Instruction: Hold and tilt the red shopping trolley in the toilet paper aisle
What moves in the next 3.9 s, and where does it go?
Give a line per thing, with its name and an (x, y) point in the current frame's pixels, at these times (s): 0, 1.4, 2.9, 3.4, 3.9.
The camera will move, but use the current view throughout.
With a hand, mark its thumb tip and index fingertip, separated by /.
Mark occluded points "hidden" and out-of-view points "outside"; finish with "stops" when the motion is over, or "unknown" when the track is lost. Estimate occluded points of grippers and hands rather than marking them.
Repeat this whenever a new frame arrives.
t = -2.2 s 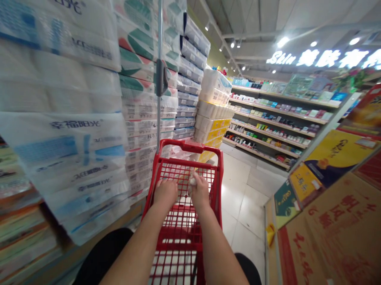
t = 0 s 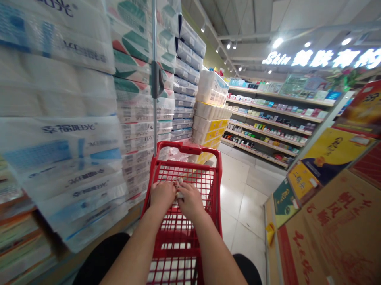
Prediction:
small crumpled whitish cloth: (179, 187) (195, 181) (174, 171) (193, 174) (189, 176)
right hand: (184, 196)/(178, 188) (191, 189)/(190, 181) (177, 178)/(170, 172) (194, 183)/(187, 176) (190, 190)/(188, 175)

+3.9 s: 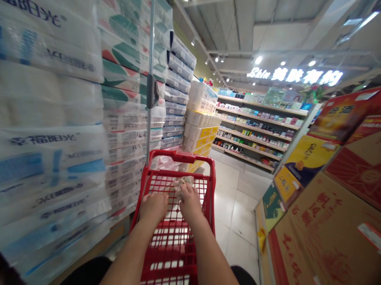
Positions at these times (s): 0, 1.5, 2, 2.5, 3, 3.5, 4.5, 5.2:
red shopping trolley: (173, 229) (173, 227) (174, 225) (175, 236) (171, 237) (169, 233) (171, 254) (170, 262)
small crumpled whitish cloth: (181, 186) (176, 191) (184, 187) (188, 197) (181, 198) (177, 195) (177, 206) (182, 211)
left hand: (168, 195)/(167, 200) (167, 194)/(167, 199) (168, 195)/(167, 200) (171, 194)/(169, 197) (168, 193)/(165, 198) (167, 191)/(165, 195) (169, 218)/(169, 216) (170, 229)/(166, 234)
right hand: (182, 201)/(179, 186) (181, 202)/(175, 192) (185, 200)/(179, 190) (191, 207)/(184, 196) (184, 210)/(177, 200) (178, 208)/(172, 200) (180, 218)/(172, 210) (186, 226)/(178, 211)

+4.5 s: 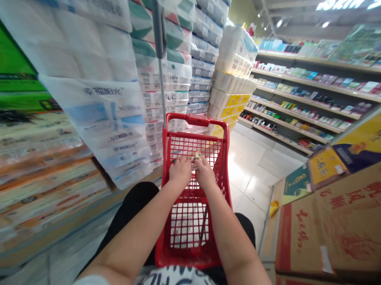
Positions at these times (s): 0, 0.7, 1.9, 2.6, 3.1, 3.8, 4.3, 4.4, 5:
red shopping trolley: (191, 188) (190, 192) (187, 198) stops
small crumpled whitish cloth: (197, 159) (201, 163) (192, 177) (195, 175) (197, 174) (198, 177) (200, 177) (194, 180) (194, 180)
left hand: (190, 166)/(190, 165) (190, 173)/(188, 176) (189, 178)/(190, 177) stops
right hand: (199, 168)/(192, 161) (203, 174)/(197, 162) (196, 187)/(190, 174) (201, 186)/(192, 176) (200, 184)/(194, 174) (204, 187)/(194, 175) (203, 189)/(195, 175) (200, 190)/(190, 179) (197, 191)/(191, 180)

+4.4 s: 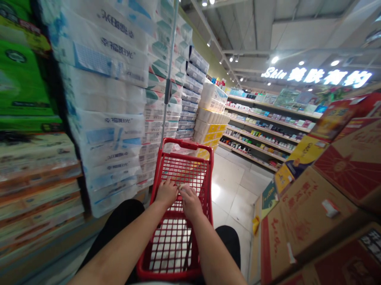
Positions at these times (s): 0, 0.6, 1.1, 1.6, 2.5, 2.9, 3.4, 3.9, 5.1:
small crumpled whitish cloth: (184, 188) (184, 189) (182, 192) (187, 189) (180, 201) (179, 202) (174, 207) (190, 188) (180, 180)
right hand: (189, 197)/(181, 188) (186, 198)/(182, 189) (186, 200)/(181, 191) (189, 198)/(183, 189) (179, 206)/(175, 201) (182, 203)/(177, 197) (176, 209)/(174, 207) (190, 197)/(186, 190) (186, 184)/(180, 178)

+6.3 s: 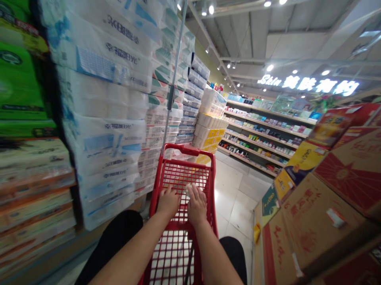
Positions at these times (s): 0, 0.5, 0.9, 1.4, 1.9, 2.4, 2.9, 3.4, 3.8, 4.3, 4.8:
small crumpled whitish cloth: (189, 190) (195, 188) (190, 176) (188, 176) (194, 183) (188, 180) (176, 176) (175, 180) (185, 183) (192, 186) (185, 190)
right hand: (194, 200)/(190, 186) (200, 197)/(195, 184) (191, 183)/(189, 175) (192, 187)/(185, 176) (194, 194)/(195, 178) (189, 190)/(184, 180) (177, 182)/(172, 174) (179, 186)/(171, 181) (191, 191)/(184, 178) (196, 194)/(190, 182) (191, 198)/(183, 187)

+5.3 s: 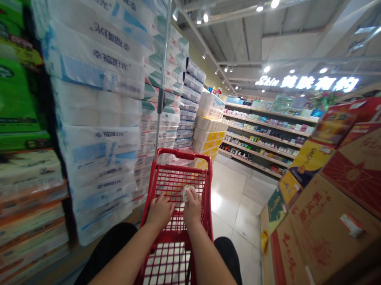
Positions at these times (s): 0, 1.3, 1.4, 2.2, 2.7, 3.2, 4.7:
small crumpled whitish cloth: (187, 194) (188, 195) (187, 196) (180, 199) (190, 196) (181, 201) (183, 199)
right hand: (189, 205)/(184, 190) (190, 206)/(185, 194) (189, 207)/(183, 195) (186, 209)/(178, 200) (193, 207)/(188, 191) (187, 211)/(178, 200) (188, 209)/(182, 197)

